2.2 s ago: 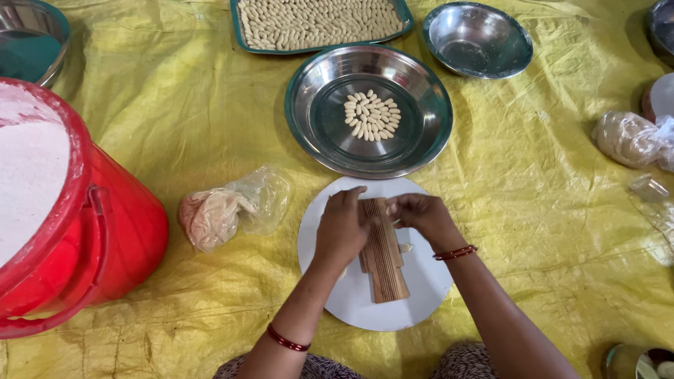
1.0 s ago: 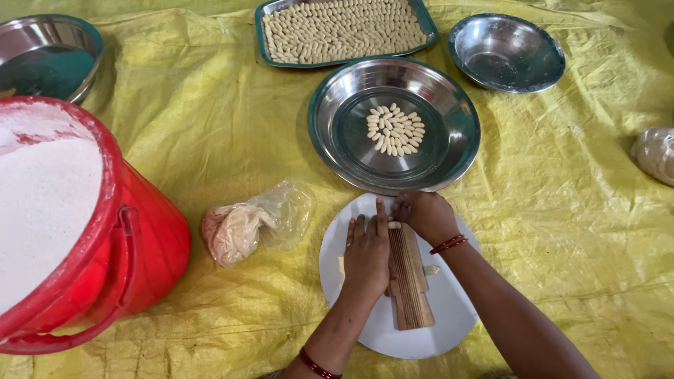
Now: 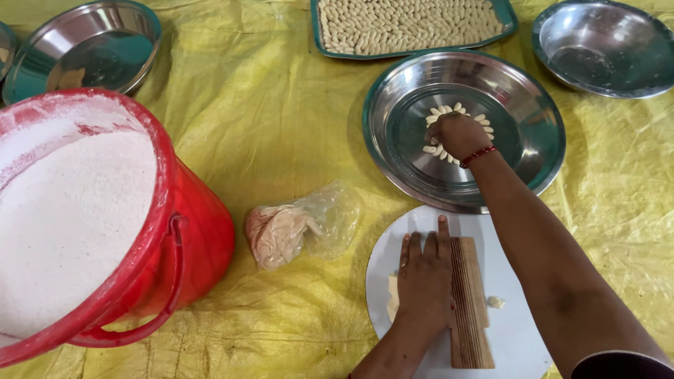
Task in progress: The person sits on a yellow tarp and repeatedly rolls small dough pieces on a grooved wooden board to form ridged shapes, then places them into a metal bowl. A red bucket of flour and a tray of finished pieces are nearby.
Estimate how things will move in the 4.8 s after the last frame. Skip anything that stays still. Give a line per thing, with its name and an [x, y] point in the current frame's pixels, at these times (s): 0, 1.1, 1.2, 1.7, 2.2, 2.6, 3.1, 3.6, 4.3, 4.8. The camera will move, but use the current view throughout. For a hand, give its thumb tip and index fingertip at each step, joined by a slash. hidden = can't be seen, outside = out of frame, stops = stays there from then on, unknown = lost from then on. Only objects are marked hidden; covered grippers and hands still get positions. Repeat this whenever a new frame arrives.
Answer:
left hand: [448, 304]/[439, 220] [444, 303]/[440, 222] [446, 299]/[441, 219] [449, 297]/[441, 220] [444, 289]/[442, 220] [446, 267]/[443, 215] [445, 252]/[435, 226] [412, 255]/[455, 239] [417, 259]/[460, 245] [400, 242]/[441, 260]
right hand: [438, 139]/[432, 142] [430, 144]/[428, 140] [433, 139]/[428, 138] [434, 141]/[428, 146] [447, 138]/[434, 140] [473, 174]/[466, 173] [476, 299]/[480, 289] [388, 303]/[388, 248] [376, 313]/[387, 241] [441, 330]/[395, 253]

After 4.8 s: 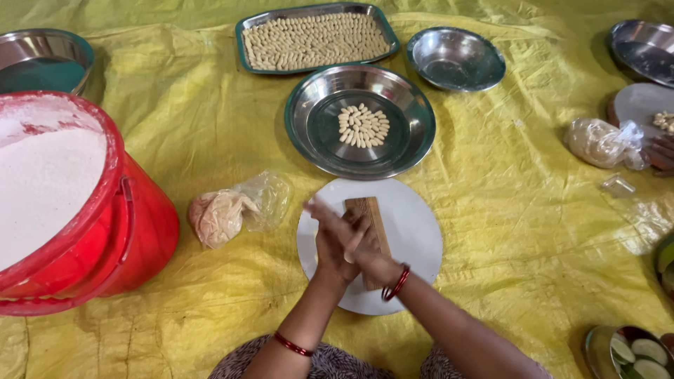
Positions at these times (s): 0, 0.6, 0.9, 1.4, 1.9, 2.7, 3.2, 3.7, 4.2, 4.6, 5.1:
small dough piece: hidden [335, 246] [358, 230] hidden hidden [366, 192] [341, 137] [344, 140] [343, 141] [344, 140] hidden
left hand: [324, 210]/[355, 217] [293, 203]/[331, 189] [328, 192]/[337, 182] [367, 264]/[353, 195] [367, 265]/[354, 190] [347, 220]/[333, 175] [349, 208]/[335, 181] [351, 210]/[336, 182] [351, 209]/[337, 181] [345, 206]/[335, 178] [307, 203]/[298, 174]
right hand: [340, 241]/[312, 206] [339, 252]/[336, 236] [358, 236]/[360, 226] [367, 234]/[366, 226] [365, 227]/[365, 191] [371, 199]/[371, 192] [344, 134]/[343, 129] [350, 133]/[349, 133] [347, 139]/[342, 141] [357, 130]/[343, 131] [346, 236]/[341, 225]

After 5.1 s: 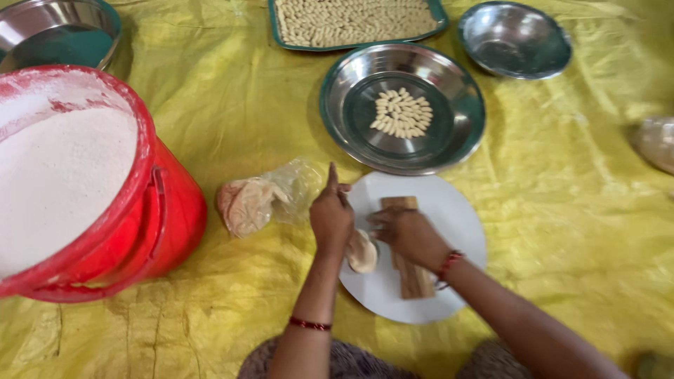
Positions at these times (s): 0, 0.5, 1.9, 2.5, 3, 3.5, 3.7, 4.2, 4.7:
long lump of dough: [361, 252] [370, 268] [451, 261] [465, 227] [463, 233] [461, 238] [460, 240] [455, 255] [444, 255]
left hand: [339, 195]/[331, 164] [349, 231]/[342, 214] [404, 171]/[352, 146] [431, 155]/[378, 134] [488, 222]/[449, 185] [440, 197]/[438, 202] [435, 211]/[429, 220] [431, 243]/[429, 245] [422, 248]/[415, 248]
right hand: [379, 234]/[373, 221] [357, 262]/[358, 240] [470, 225]/[421, 188] [444, 223]/[444, 193] [515, 198]/[464, 166] [501, 176]/[470, 205] [482, 184]/[459, 209] [491, 180]/[467, 218] [482, 183]/[456, 220]

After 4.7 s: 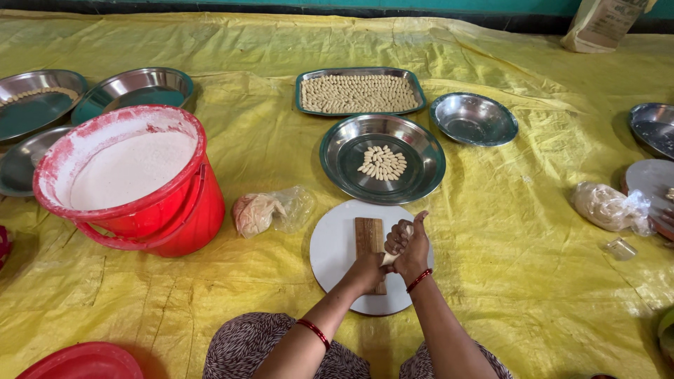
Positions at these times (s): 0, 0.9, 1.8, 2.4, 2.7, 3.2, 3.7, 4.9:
long lump of dough: [392, 256] [384, 240] [396, 252] [391, 242] [367, 235] [329, 260] [323, 269] [327, 267]
left hand: [392, 270]/[386, 270] [356, 236]/[386, 224] [383, 247]/[377, 233] [375, 236]/[384, 216] [367, 235]/[355, 208] [359, 236]/[360, 246] [357, 246]/[356, 255] [365, 242]/[357, 212]
right hand: [430, 210]/[410, 237] [370, 217]/[399, 185] [408, 227]/[392, 200] [413, 213]/[396, 193] [390, 217]/[372, 199] [365, 237]/[365, 227] [359, 244]/[357, 238] [364, 250]/[361, 234]

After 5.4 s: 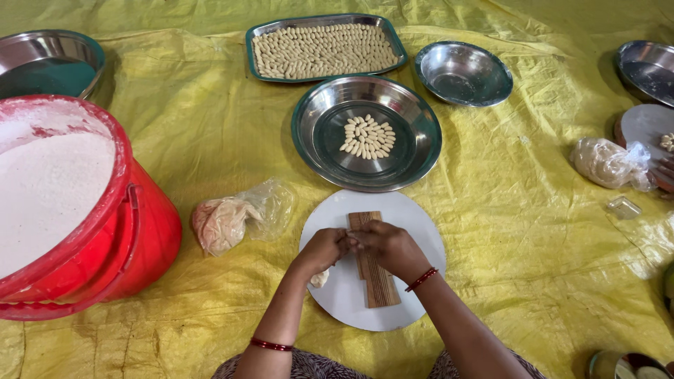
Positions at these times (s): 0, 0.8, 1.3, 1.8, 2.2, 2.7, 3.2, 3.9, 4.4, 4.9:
long lump of dough: [320, 275] [321, 273] [321, 275] [325, 274] [318, 277] [319, 271] [321, 271] [323, 271] [333, 266] [330, 262]
left hand: [355, 240]/[353, 249] [356, 233]/[355, 240] [360, 240]/[337, 199] [357, 242]/[354, 251] [354, 243]/[351, 255] [357, 234]/[353, 252] [362, 239]/[353, 208] [356, 240]/[354, 253] [358, 237]/[354, 253] [355, 227]/[362, 234]
right hand: [366, 244]/[353, 234] [410, 218]/[414, 224] [359, 251]/[355, 231] [356, 245]/[357, 234] [358, 248]/[357, 239] [401, 212]/[394, 224] [390, 224]/[399, 220] [365, 244]/[356, 233] [367, 243]/[364, 245] [414, 226]/[422, 228]

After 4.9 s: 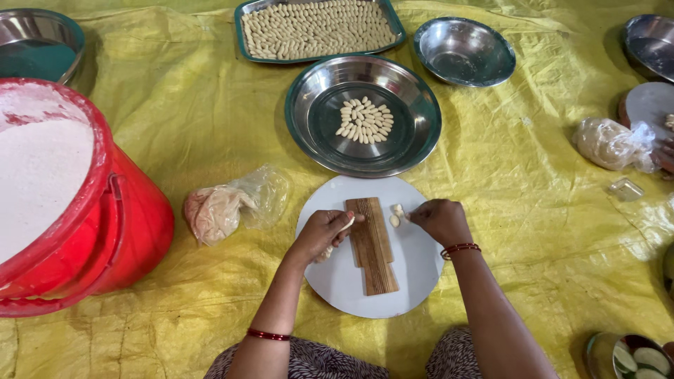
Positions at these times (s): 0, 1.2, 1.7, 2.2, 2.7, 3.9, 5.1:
long lump of dough: [327, 249] [322, 264] [320, 242] [331, 252] [334, 255] [320, 247] [329, 259]
pinched dough bit: hidden hidden [419, 203] [406, 202] hidden [408, 215] hidden
left hand: [353, 214]/[360, 221] [357, 232]/[355, 245] [337, 200]/[341, 217] [357, 218]/[359, 203] [362, 223]/[364, 236] [344, 208]/[342, 226] [360, 222]/[360, 242]
right hand: [413, 212]/[420, 213] [367, 237]/[359, 228] [424, 202]/[418, 207] [400, 205]/[407, 209] [363, 229]/[364, 222] [426, 202]/[421, 209] [366, 226]/[365, 220]

